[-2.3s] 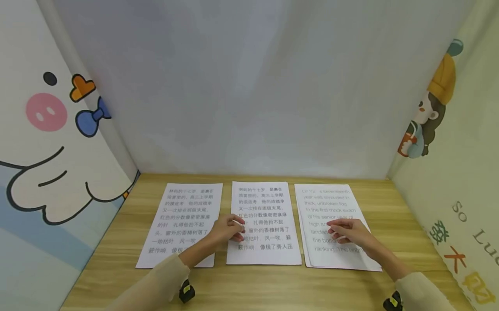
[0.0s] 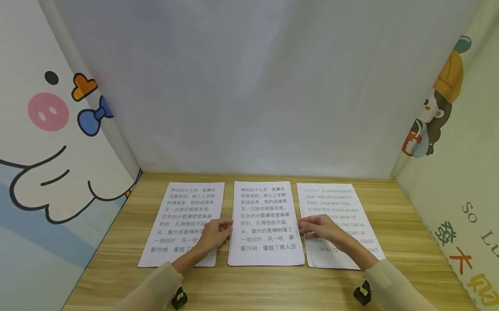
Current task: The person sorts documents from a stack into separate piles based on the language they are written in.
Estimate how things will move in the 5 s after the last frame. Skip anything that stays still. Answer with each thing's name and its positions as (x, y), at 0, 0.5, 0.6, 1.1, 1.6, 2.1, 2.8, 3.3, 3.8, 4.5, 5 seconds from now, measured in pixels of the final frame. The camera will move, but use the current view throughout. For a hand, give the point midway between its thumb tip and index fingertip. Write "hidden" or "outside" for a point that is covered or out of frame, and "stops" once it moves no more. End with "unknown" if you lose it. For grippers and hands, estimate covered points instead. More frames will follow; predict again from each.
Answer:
white sheet with Chinese text: (265, 221) (267, 221) (267, 220) (267, 219) (265, 214) (260, 214) (250, 212) (237, 214) (223, 211) (207, 216) (196, 218)
left hand: (231, 221) (234, 220) (234, 220) (235, 218) (230, 215) (224, 214) (215, 213) (205, 214) (191, 211) (174, 219) (165, 220)
right hand: (294, 220) (292, 218) (292, 218) (292, 219) (292, 217) (289, 217) (279, 216) (267, 217) (253, 216) (237, 223) (226, 220)

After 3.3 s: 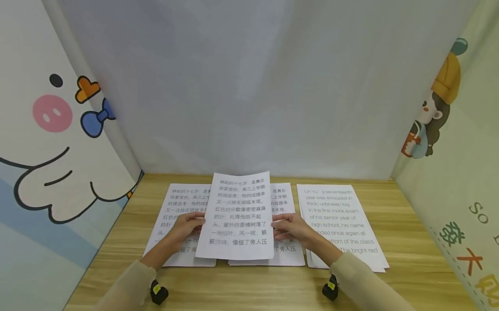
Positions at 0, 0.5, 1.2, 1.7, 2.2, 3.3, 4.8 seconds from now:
white sheet with Chinese text: (238, 214) (224, 212) (208, 217) (197, 219) (188, 219) stops
left hand: (205, 214) (192, 211) (175, 219) (166, 221) (157, 219) (155, 220) (204, 205)
right hand: (268, 218) (253, 216) (237, 224) (227, 220) (217, 221) (218, 220) (282, 210)

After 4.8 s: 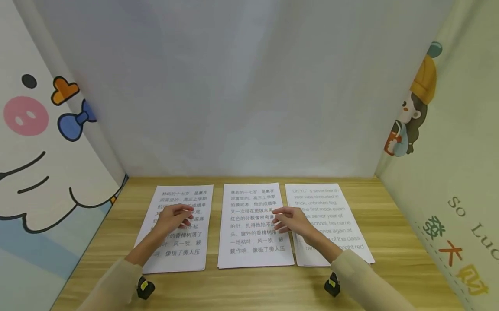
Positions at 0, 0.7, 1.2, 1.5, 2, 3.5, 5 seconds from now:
white sheet with Chinese text: (254, 223) (254, 223) (254, 223) (253, 223) (252, 224) (251, 213) (229, 211)
left hand: (193, 208) (205, 208) (212, 212) (217, 217) (218, 217) (217, 214) (196, 211)
right hand: (271, 210) (288, 213) (284, 215) (281, 215) (278, 219) (278, 216) (259, 214)

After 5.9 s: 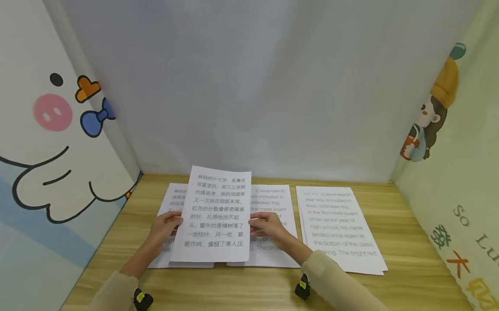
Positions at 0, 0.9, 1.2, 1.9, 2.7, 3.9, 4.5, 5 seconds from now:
white sheet with Chinese text: (216, 213) (200, 216) (192, 218) (187, 221) stops
left hand: (184, 213) (168, 215) (161, 213) (156, 217) (155, 216) (194, 210) (217, 217) (226, 224)
right hand: (246, 215) (230, 218) (222, 218) (217, 219) (219, 218) (284, 216) (300, 219) (294, 219)

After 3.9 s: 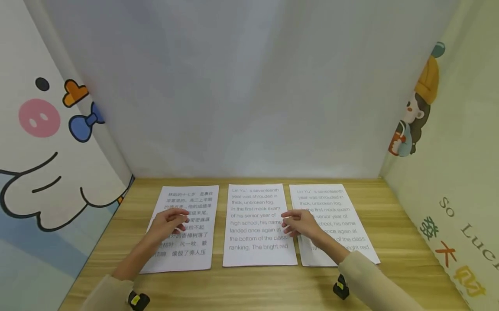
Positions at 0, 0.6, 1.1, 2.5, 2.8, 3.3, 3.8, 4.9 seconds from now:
left hand: (188, 212) (212, 219) (221, 225) (224, 222) (225, 225) (225, 228) (225, 226) (222, 220)
right hand: (278, 215) (294, 217) (289, 218) (285, 223) (284, 223) (283, 225) (284, 221) (287, 217)

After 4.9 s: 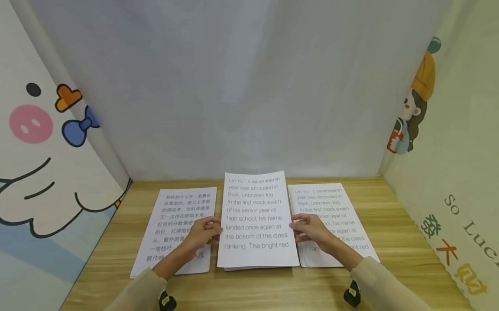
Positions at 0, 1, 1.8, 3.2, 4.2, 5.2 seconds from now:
white sheet with English text: (257, 218) (273, 218) (294, 217) (325, 220) (332, 220) (329, 224)
left hand: (221, 222) (236, 221) (257, 222) (288, 223) (298, 222) (293, 223)
right hand: (285, 218) (300, 220) (320, 219) (350, 221) (353, 218) (358, 219)

